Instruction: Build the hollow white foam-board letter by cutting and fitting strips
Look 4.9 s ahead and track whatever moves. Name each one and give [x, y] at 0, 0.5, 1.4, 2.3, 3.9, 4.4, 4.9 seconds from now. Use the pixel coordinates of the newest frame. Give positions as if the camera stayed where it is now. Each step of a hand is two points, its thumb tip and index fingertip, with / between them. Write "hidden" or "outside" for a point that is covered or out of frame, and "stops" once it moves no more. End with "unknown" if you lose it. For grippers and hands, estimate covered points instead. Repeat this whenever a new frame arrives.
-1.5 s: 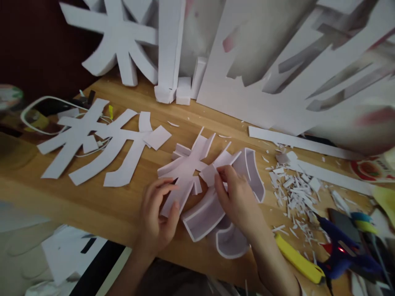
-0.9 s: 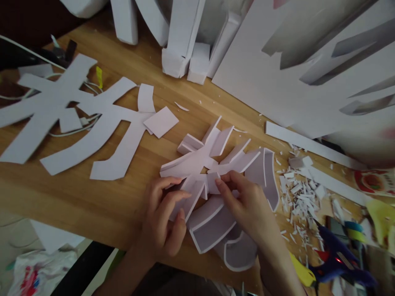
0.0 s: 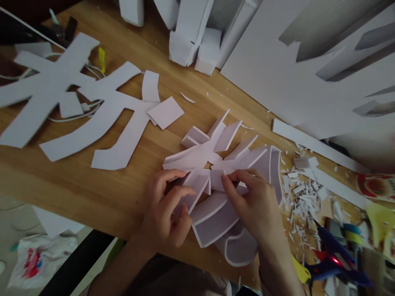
small white foam-board piece: [217, 180] [217, 178] [217, 179] [218, 182] outside outside outside
blue hot glue gun: [336, 261] [336, 261] [336, 261] [336, 261] [336, 261] [336, 261] outside
right hand: [224, 176]/[224, 184] [225, 176]/[225, 187] [223, 175]/[223, 186] [222, 176]/[223, 182] outside outside outside

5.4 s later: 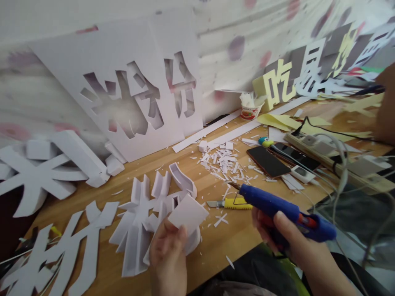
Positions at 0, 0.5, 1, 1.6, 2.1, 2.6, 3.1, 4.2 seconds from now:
small white foam-board piece: [188, 215] [181, 194] [180, 201] [206, 199] [225, 198] [213, 195] [225, 197] [209, 185]
blue hot glue gun: [284, 214] [293, 200] [286, 179] [301, 194] [293, 200] [290, 198] [299, 201] [380, 194]
left hand: [183, 223]/[180, 225] [185, 206]/[177, 207] [181, 215]/[174, 219] [199, 204]/[208, 202] [224, 199]/[230, 206] [213, 198]/[215, 201] [227, 199]/[231, 204] [212, 188]/[213, 191]
right hand: [268, 210]/[255, 221] [275, 199]/[287, 211] [276, 178]/[270, 190] [306, 185]/[280, 211] [296, 195]/[274, 221] [291, 192]/[271, 217] [299, 198]/[276, 220] [379, 180]/[340, 203]

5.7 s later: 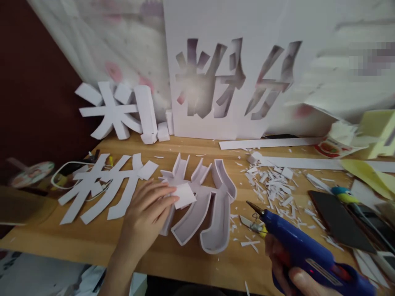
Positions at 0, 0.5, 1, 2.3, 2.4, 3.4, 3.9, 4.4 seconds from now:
small white foam-board piece: [184, 195] [184, 194] [193, 188] [219, 225] [220, 227] [213, 224] [211, 222] [208, 220]
blue hot glue gun: hidden hidden hidden [317, 294] outside outside outside outside
left hand: [167, 198]/[179, 201] [173, 190]/[183, 194] [186, 191]/[182, 191] [210, 229]/[202, 230] [210, 230]/[202, 230] [206, 229]/[198, 226] [203, 226]/[197, 224] [199, 224]/[191, 220]

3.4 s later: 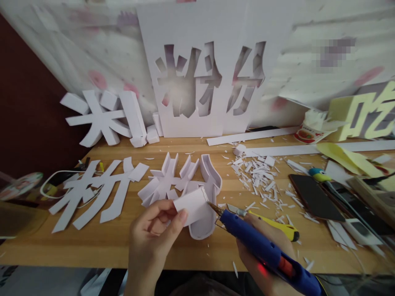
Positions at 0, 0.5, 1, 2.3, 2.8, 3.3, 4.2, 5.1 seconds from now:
small white foam-board piece: [191, 206] [189, 204] [188, 204] [173, 199] [178, 192] [177, 175] [171, 182] [174, 188]
blue hot glue gun: [267, 251] [263, 249] [264, 250] [285, 197] [312, 213] [305, 209] stops
left hand: [185, 210]/[178, 209] [183, 209]/[177, 207] [179, 207]/[172, 205] [168, 202]/[156, 201] [173, 195]/[165, 197] [166, 175]/[170, 170] [157, 169]/[160, 166] [159, 173]/[161, 167]
right hand: [240, 233]/[244, 247] [237, 227]/[245, 245] [238, 229]/[243, 248] [270, 199]/[278, 203] [301, 214]/[310, 219] [278, 195]/[278, 183] [176, 181]/[176, 182] [178, 187]/[179, 189]

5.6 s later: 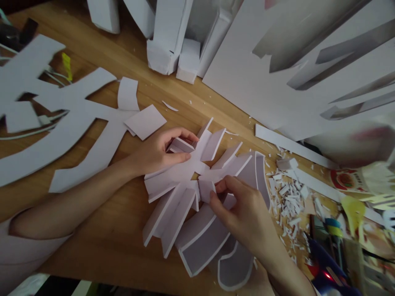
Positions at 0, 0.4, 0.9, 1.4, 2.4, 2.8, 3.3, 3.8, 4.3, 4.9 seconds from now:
right hand: [214, 192]/[216, 198] [213, 193]/[215, 199] [212, 192]/[215, 198] [212, 192]/[215, 196] [211, 193]/[204, 179] [212, 193]/[203, 175] [211, 192]/[203, 176] stops

